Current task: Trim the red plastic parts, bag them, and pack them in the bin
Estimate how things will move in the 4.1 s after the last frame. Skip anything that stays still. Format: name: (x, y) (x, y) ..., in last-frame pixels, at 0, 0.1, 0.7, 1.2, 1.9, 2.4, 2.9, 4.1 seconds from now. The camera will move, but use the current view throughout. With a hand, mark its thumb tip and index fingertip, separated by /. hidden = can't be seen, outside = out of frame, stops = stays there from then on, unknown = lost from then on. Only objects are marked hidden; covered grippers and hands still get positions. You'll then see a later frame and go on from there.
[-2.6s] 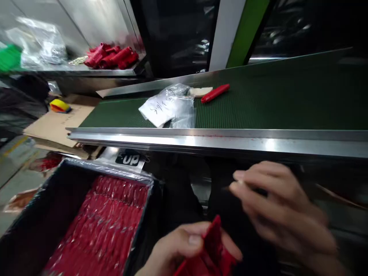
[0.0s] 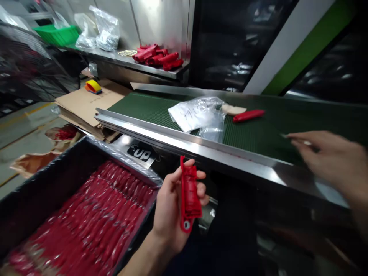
red plastic part: (189, 194) (183, 195) (169, 184) (175, 177) (166, 174) (162, 183) hidden (236, 200)
trimming knife with pale handle: (305, 142) (290, 145) (300, 148) stops
small clear plastic bag: hidden hidden hidden hidden hidden (202, 131) (212, 118) (203, 200)
left hand: (182, 169)/(193, 163) (182, 172)/(186, 166) (160, 173)/(160, 162) (155, 170)/(160, 164) (152, 169)/(156, 167) (170, 169)/(162, 164) unknown
right hand: (293, 144)/(281, 138) (284, 140)/(278, 137) (182, 198)/(172, 176) (191, 186)/(186, 177) (179, 188)/(171, 170) (207, 134)/(209, 136) (225, 117)/(224, 121) (269, 222)/(262, 211)

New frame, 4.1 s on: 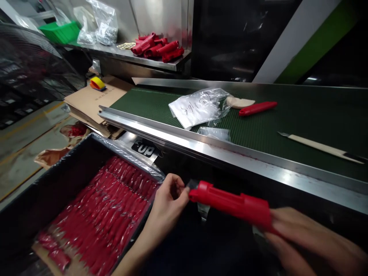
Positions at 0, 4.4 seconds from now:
red plastic part: (257, 109) (259, 120)
right hand: (269, 231)/(261, 220) (271, 111)/(272, 106)

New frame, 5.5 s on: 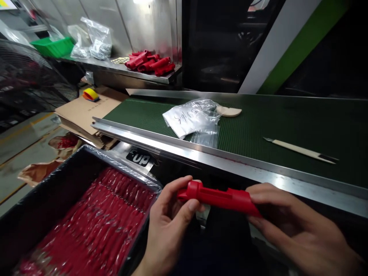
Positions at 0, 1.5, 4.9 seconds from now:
red plastic part: (220, 199) (196, 192) (206, 210)
left hand: (195, 199)/(189, 179) (182, 209)/(172, 183) (188, 212)/(191, 191)
right hand: (253, 218)/(250, 204) (226, 182)/(220, 190) unknown

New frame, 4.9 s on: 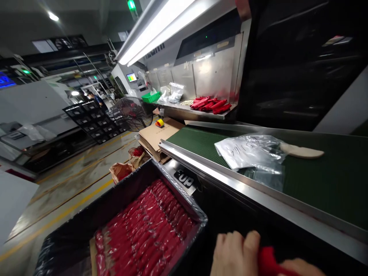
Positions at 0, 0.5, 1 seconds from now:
red plastic part: (271, 263) (260, 255) (247, 245)
small clear plastic bag: hidden (251, 223) (245, 216)
left hand: (245, 253)/(250, 229) (221, 213)/(219, 219) (221, 223)/(224, 226)

